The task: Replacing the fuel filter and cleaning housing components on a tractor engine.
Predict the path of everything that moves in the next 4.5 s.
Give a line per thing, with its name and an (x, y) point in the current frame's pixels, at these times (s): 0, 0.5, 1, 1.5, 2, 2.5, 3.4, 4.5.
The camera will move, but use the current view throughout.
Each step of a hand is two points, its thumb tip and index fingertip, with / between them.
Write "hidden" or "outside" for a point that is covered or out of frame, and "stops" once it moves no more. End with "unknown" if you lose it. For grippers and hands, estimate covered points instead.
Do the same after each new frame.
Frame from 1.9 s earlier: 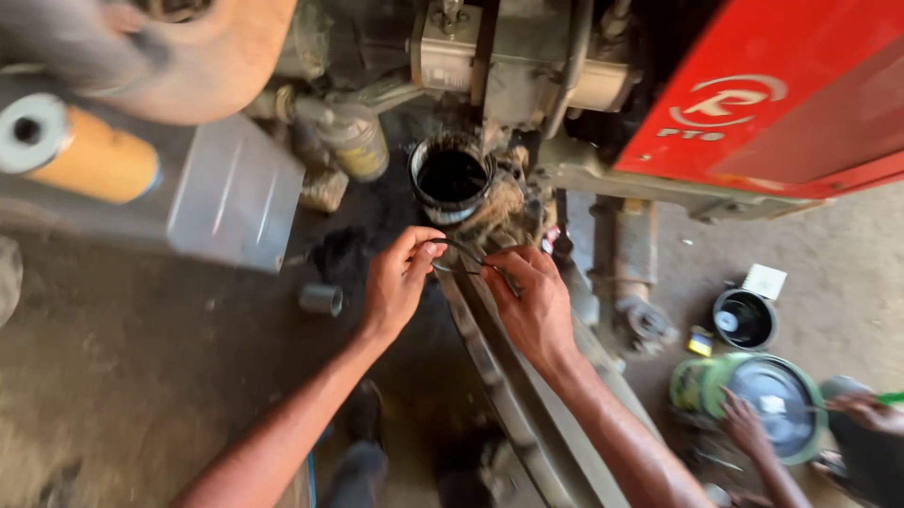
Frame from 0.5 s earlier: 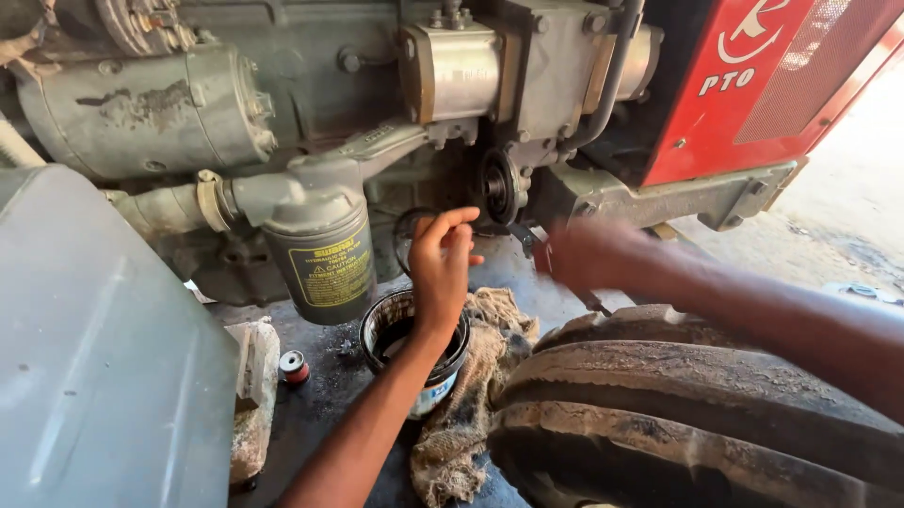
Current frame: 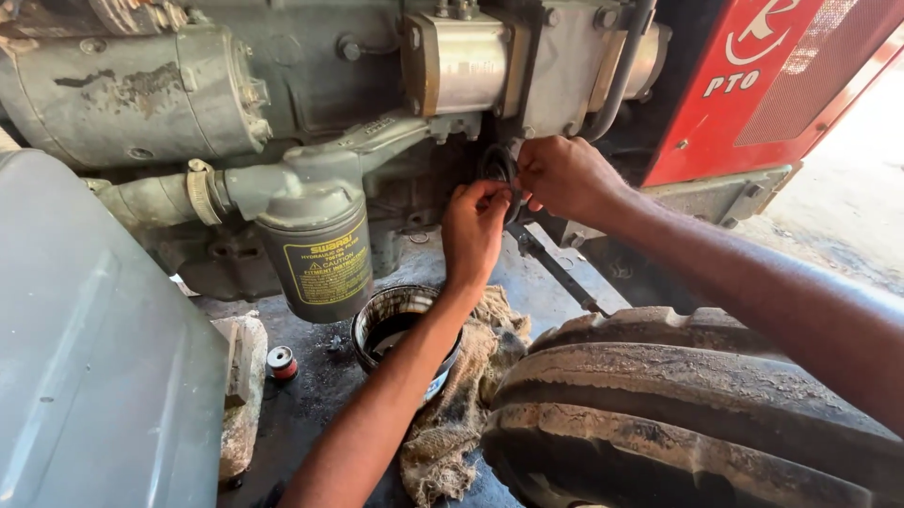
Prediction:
black rubber O-ring seal: (499, 181) (491, 188) (489, 187) (492, 192) (490, 193) (490, 192) (481, 172) (475, 172)
left hand: (509, 192)/(512, 191) (476, 189)/(452, 148) (485, 192)/(477, 158) (486, 177)/(491, 157) (482, 168)/(483, 158) (476, 181)/(481, 151) (460, 203)/(464, 180) (477, 206)/(478, 205)
right hand: (523, 179)/(527, 186) (512, 186)/(518, 190) (510, 177)/(504, 169) (514, 177)/(501, 171) (511, 195)/(504, 185) (516, 191)/(502, 177) (507, 174)/(495, 163) (507, 172)/(496, 163)

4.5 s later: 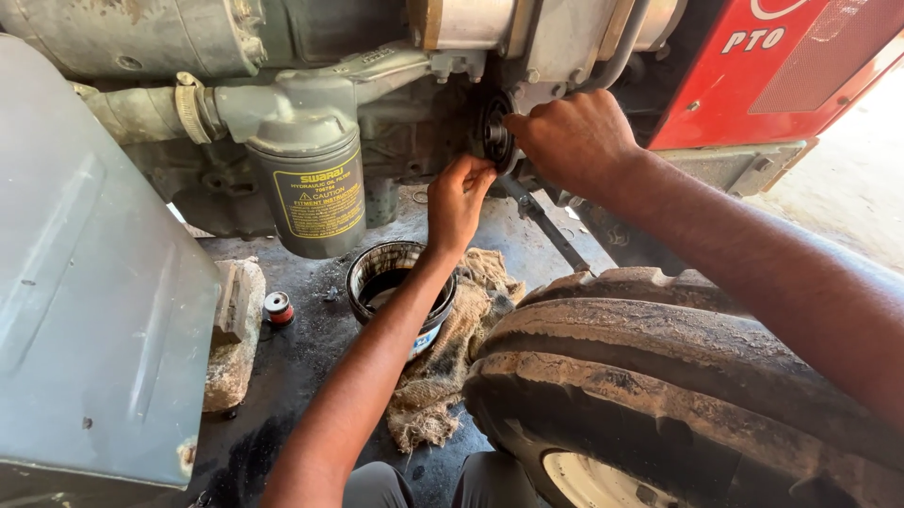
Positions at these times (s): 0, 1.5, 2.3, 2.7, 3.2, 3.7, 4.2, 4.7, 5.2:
black rubber O-ring seal: (496, 133) (504, 150) (499, 145) (505, 134) (506, 128) (503, 133) stops
left hand: (493, 169)/(494, 169) (505, 132)/(497, 147) (492, 163)/(494, 163) (498, 172)/(509, 146) (493, 144)/(492, 89) (484, 116)/(485, 92) (477, 152)/(486, 140) (490, 176)/(492, 166) (470, 174)/(466, 139)
right hand: (531, 135)/(520, 125) (518, 158)/(518, 122) (517, 151)/(519, 121) (519, 152)/(524, 102) (518, 147)/(526, 105) (528, 131)/(531, 120) stops

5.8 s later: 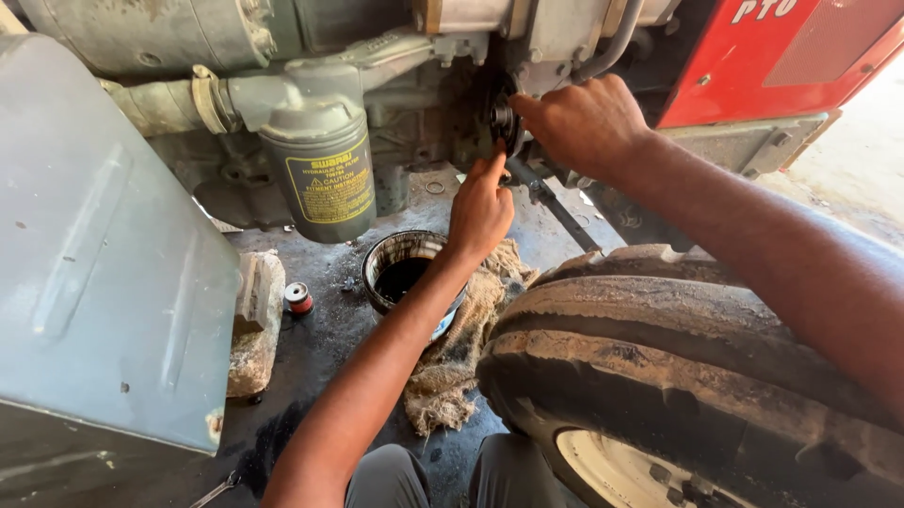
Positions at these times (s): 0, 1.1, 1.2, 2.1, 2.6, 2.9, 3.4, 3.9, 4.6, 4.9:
left hand: (498, 186)/(498, 146) (486, 122)/(493, 75) (490, 127)/(490, 90) (495, 167)/(502, 145) (502, 140)/(507, 146) (506, 148)/(511, 150) (510, 151)/(521, 168) (519, 150)/(534, 170) (491, 121)/(471, 108) (503, 115)/(477, 82)

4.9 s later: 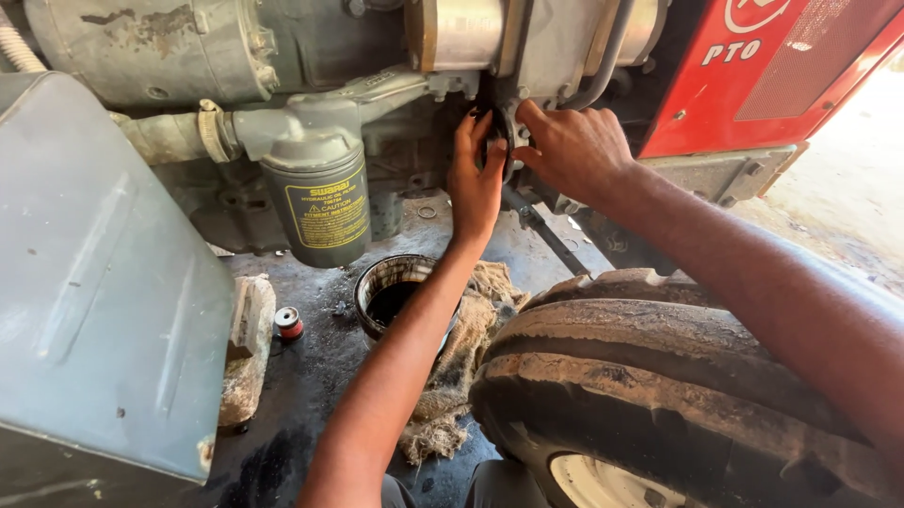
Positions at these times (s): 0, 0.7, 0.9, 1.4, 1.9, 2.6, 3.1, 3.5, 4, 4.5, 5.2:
black rubber O-ring seal: (499, 144) (502, 140) (504, 142) (513, 149) (510, 148) (521, 153) (521, 153) (521, 153) hidden hidden hidden
left hand: (500, 140)/(475, 109) (502, 135)/(466, 111) (504, 133)/(474, 102) (509, 170)/(497, 132) (508, 191)/(484, 148) (452, 200)/(434, 183) (452, 209)/(457, 190) (466, 246)/(473, 245) (438, 270)/(440, 270) (390, 274)/(399, 267) (421, 343)/(434, 336)
right hand: (514, 158)/(533, 123) (516, 156)/(535, 124) (515, 156)/(534, 123) (518, 160)/(537, 130) (518, 161)/(538, 132) (520, 162)/(543, 143) (525, 192)/(549, 191) (539, 246)/(550, 231) (578, 258)/(592, 245) (495, 315)/(509, 303) (570, 351)/(541, 351)

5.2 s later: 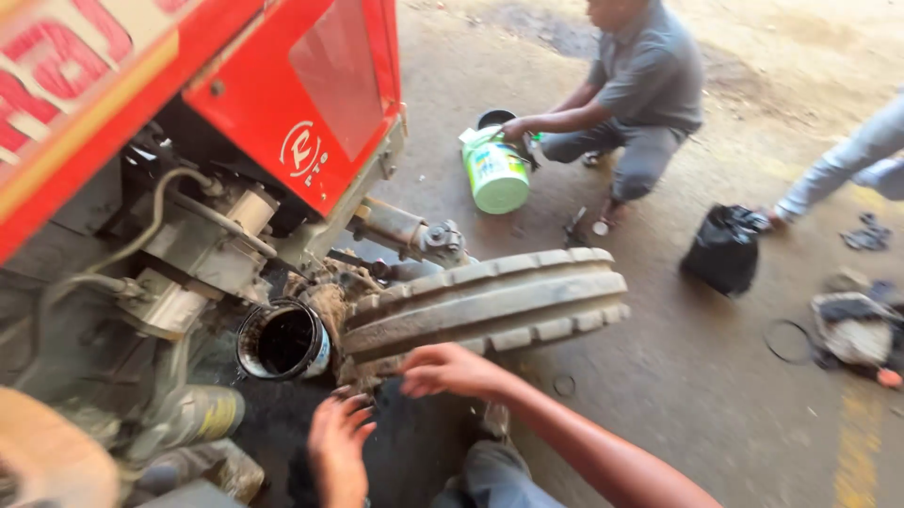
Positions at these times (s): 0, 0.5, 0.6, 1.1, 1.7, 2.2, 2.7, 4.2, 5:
left hand: (335, 406)/(342, 391) (550, 315)/(558, 303) (595, 294)/(602, 280) (794, 205)/(803, 203) (719, 123)/(726, 122) (711, 28)/(717, 28) outside (649, 70)/(621, 90) (559, 171)/(543, 172)
right hand: (412, 371)/(401, 373) (699, 314)/(676, 311) (758, 299)/(734, 296) outside (865, 120)/(840, 125) (797, 44)/(773, 54) outside outside (710, 90)/(695, 119)

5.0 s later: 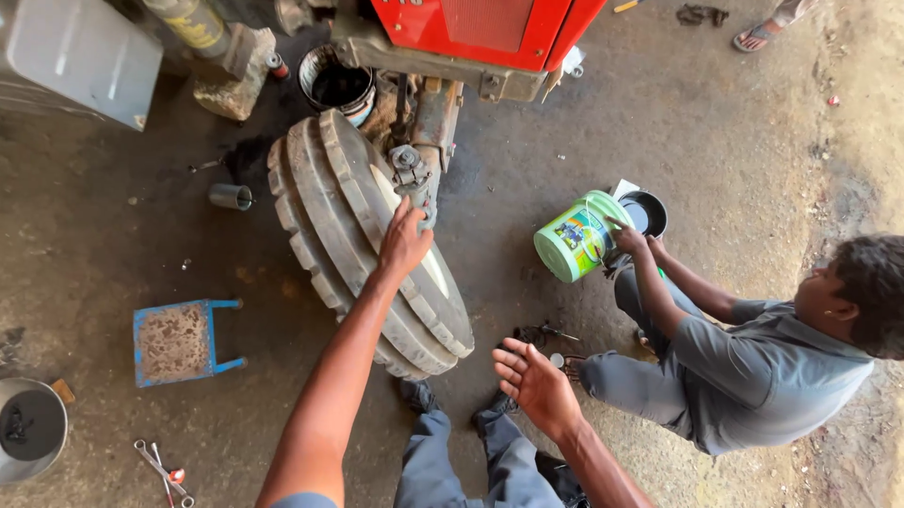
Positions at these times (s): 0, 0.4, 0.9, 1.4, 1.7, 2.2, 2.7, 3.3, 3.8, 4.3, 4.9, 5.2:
dark cloth rag: (528, 336) (528, 336) (528, 336) (528, 336) (528, 336) (528, 336) (561, 341) (700, 422) (722, 345) (687, 315) (627, 303) (650, 304)
left hand: (426, 231)/(423, 216) (438, 209)/(433, 201) (504, 220)/(503, 206) (512, 301)/(528, 300) (519, 352)/(533, 355) (524, 342)/(527, 343) (529, 355)/(530, 350) (664, 433)/(684, 416) (669, 306)/(713, 294) (672, 369)/(677, 277) (620, 379)/(634, 352) (606, 306)/(631, 270)
right hand: (532, 346)/(504, 342) (530, 340)/(507, 332) (541, 346)/(518, 337) (569, 374)/(545, 361) (577, 386)/(565, 379) (540, 350)/(543, 341) (569, 350)/(571, 350) (697, 423)/(702, 400) (711, 343)/(736, 320) (681, 284)/(674, 273) (630, 282)/(626, 272) (665, 282)/(648, 277)

